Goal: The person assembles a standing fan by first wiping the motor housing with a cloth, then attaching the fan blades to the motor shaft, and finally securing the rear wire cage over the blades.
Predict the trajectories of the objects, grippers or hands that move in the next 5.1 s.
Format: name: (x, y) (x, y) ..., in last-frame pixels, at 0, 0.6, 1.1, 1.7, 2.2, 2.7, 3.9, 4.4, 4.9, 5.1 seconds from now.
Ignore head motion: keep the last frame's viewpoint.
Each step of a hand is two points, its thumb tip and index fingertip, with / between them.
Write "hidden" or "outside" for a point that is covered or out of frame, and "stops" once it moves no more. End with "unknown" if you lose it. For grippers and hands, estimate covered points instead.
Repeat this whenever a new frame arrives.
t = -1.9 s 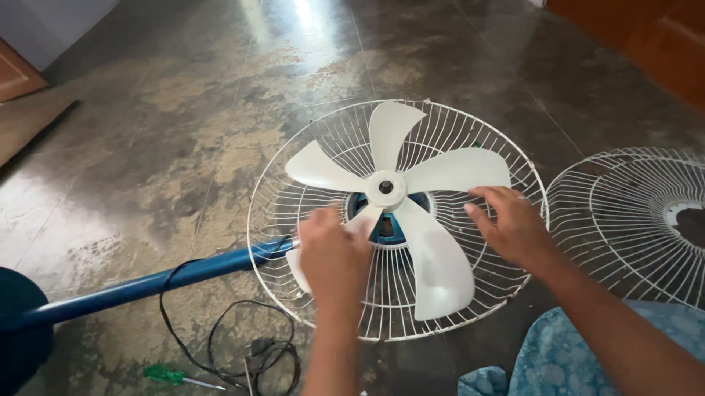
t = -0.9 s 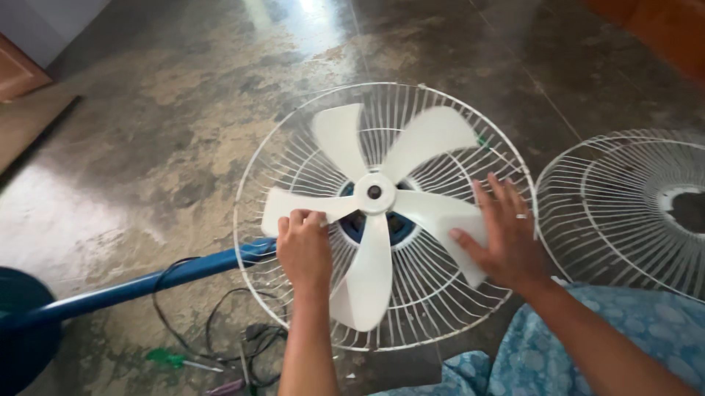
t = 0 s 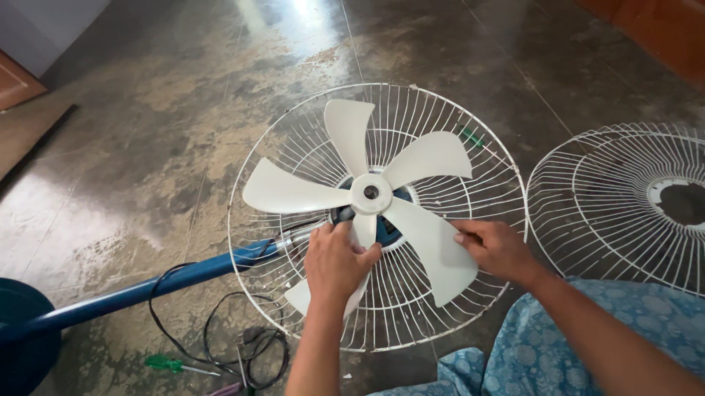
white five-blade fan propeller: (371, 194) (346, 160) (284, 138) (271, 162) (312, 163) (325, 170) (364, 175) (363, 178) (367, 184) (367, 185)
small pink cloth: hidden (313, 222) (291, 216) (291, 217) (329, 218) (338, 224) (360, 229) (356, 232) (363, 238) (363, 239)
left hand: (377, 248)/(351, 240) (341, 210)/(337, 202) (315, 200)/(275, 184) (311, 199)/(281, 205) (348, 201)/(318, 209) (359, 208)/(332, 220) (381, 221)/(351, 210) (378, 224)/(348, 213) (384, 228)/(360, 223) (382, 232)/(360, 230)
right hand: (456, 236)/(449, 225) (467, 156)/(442, 158) (434, 87)/(396, 118) (410, 199)/(405, 187) (370, 205)/(382, 189) (371, 206)/(378, 196) (478, 194)/(452, 183) (475, 200)/(450, 188) stops

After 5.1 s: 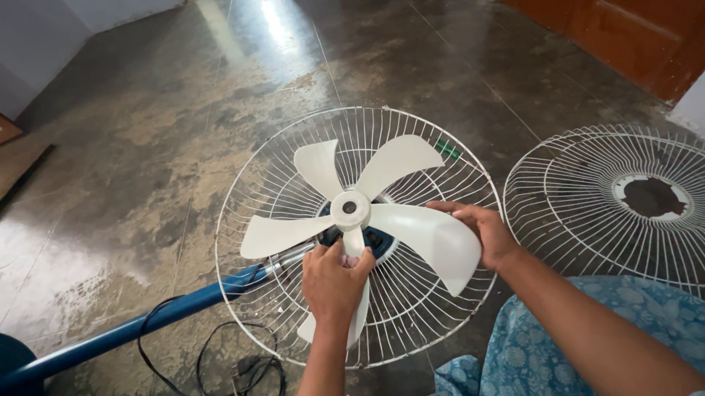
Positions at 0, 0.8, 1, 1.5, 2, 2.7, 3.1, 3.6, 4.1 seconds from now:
white five-blade fan propeller: (350, 208) (353, 210) (353, 210) (352, 210) (357, 207) (354, 199) (357, 191) (353, 203) (355, 206)
small pink cloth: (350, 261) hidden hidden hidden hidden (369, 239) (371, 231) (375, 245) (378, 245)
left hand: (368, 252)/(347, 252) (368, 256)/(345, 254) (369, 242)/(339, 224) (375, 212)/(351, 215) (385, 195)/(357, 221) (375, 191)/(355, 215) (377, 180)/(357, 208) (379, 196)/(361, 220) (385, 193)/(365, 224)
right hand: (457, 215)/(428, 208) (434, 227)/(422, 225) (434, 228)/(421, 225) (434, 231)/(424, 227) (427, 215)/(420, 223) (425, 190)/(435, 160) (408, 177)/(414, 137) (415, 187)/(412, 139) (418, 189)/(426, 149)

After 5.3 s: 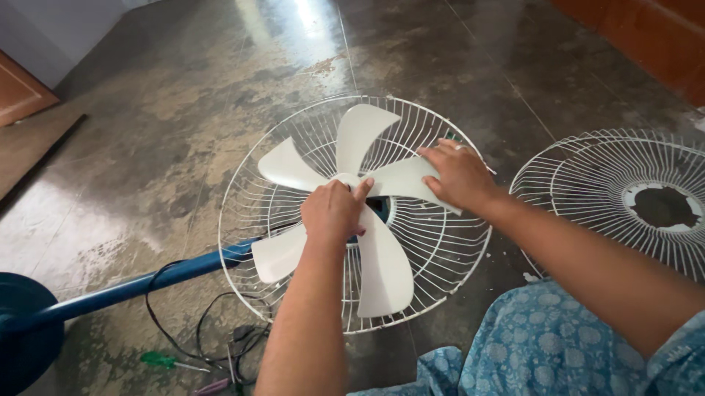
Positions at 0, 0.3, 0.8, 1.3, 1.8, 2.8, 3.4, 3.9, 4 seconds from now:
small pink cloth: (360, 231) (358, 228) (358, 227) (359, 226) (360, 227) (356, 232) (368, 249) (369, 255) (364, 246)
left hand: (371, 181)/(349, 209) (370, 180)/(349, 210) (369, 178)/(349, 209) (371, 182)/(348, 206) (374, 183)/(348, 211) (372, 183)/(345, 205) (376, 204)/(344, 202) (360, 210)/(346, 199) (352, 203)/(336, 192)
right hand: (423, 180)/(420, 148) (426, 180)/(419, 162) (427, 180)/(419, 160) (428, 176)/(424, 147) (424, 165)/(421, 147) (398, 191)/(421, 206) (384, 220)/(376, 198) (404, 207)/(397, 180) (411, 202)/(406, 175)

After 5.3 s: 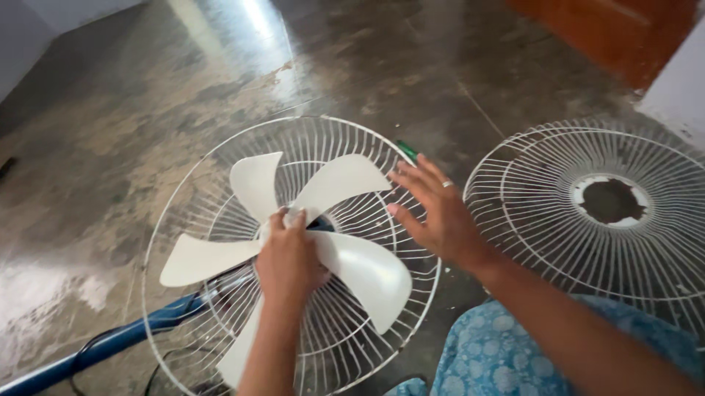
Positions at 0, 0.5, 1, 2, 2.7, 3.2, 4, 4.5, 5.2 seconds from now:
white wire front fan cage: (609, 201) (616, 211) (638, 173) (328, 187) (262, 227) (274, 238) (273, 239) (277, 229) (277, 225)
small pink cloth: (323, 275) hidden hidden (225, 346) (172, 352) (186, 344) (168, 354) (173, 350) (162, 362)
left hand: (314, 253)/(302, 212) (497, 195)/(488, 175) (529, 180)/(517, 167) (176, 294)/(200, 304) (127, 316)/(157, 335) (145, 309)/(141, 328) (136, 328)/(134, 344) (142, 322)/(137, 342) (121, 338)/(135, 339)
right hand: (392, 208)/(391, 174) (534, 209)/(557, 184) (554, 189)/(605, 153) (260, 284)/(276, 173) (206, 290)/(225, 231) (337, 244)/(346, 195) (381, 222)/(391, 195) (391, 215)/(401, 195) (385, 209)/(400, 201)

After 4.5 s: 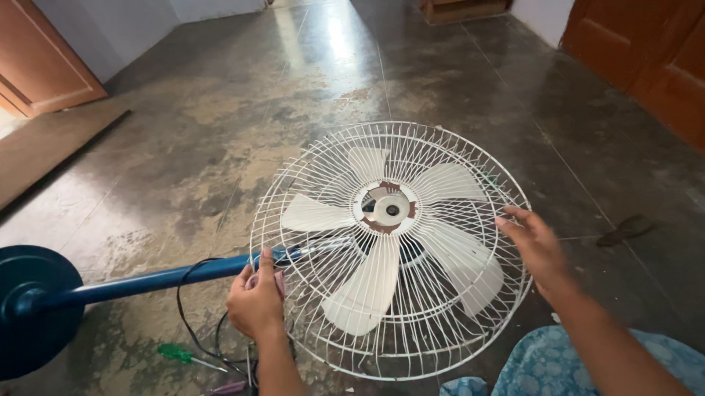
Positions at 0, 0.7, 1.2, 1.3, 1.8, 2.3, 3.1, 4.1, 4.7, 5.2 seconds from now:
small pink cloth: (278, 283) (272, 289) (277, 293) (277, 293) (283, 293) (273, 303) (269, 297) (269, 295) stops
left hand: (266, 250)/(248, 268) (251, 257)/(254, 264) (256, 260)/(261, 271) (256, 260)/(260, 272) (262, 261)/(265, 272) (248, 265)/(256, 280) (247, 262)/(255, 273) (249, 259)/(257, 276) (248, 260)/(258, 283) (250, 259)/(259, 273)
right hand: (497, 219)/(503, 207) (488, 214)/(497, 213) (500, 205)/(513, 197) (503, 205)/(514, 198) (499, 208)/(510, 195) (496, 203)/(503, 185) (490, 215)/(496, 195) (526, 212)/(527, 225) (528, 198)/(535, 207) (523, 209)/(531, 218)

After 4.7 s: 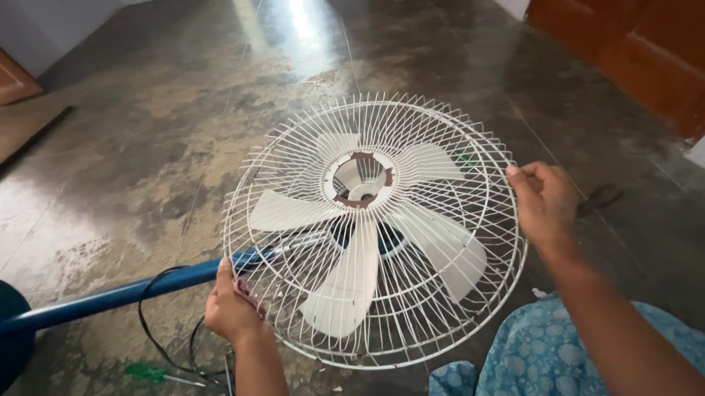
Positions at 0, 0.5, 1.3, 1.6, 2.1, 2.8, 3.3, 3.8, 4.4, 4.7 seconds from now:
white wire front fan cage: (360, 181) (365, 183) (359, 173) (356, 170) (353, 173) (367, 172) (374, 171) (355, 174) (360, 189) (356, 190)
small pink cloth: (247, 294) (250, 290) (248, 269) (245, 260) hidden hidden hidden (266, 332) (269, 323) (246, 316)
left hand: (220, 260)/(234, 282) (223, 258)/(234, 272) (223, 247)/(230, 254) (238, 242)/(227, 232) (288, 222)/(283, 205) (346, 225)/(338, 218) (348, 221)/(338, 219) (229, 289)/(230, 291) (244, 284)/(249, 289) (247, 280)/(216, 289)
right hand: (510, 170)/(517, 178) (505, 181)/(513, 190) (468, 172)/(482, 153) (394, 219)/(392, 182) (395, 213)/(390, 181) (394, 211)/(391, 181) (397, 212)/(396, 177) (393, 220)/(387, 183) (408, 217)/(424, 174) (408, 217)/(424, 177)

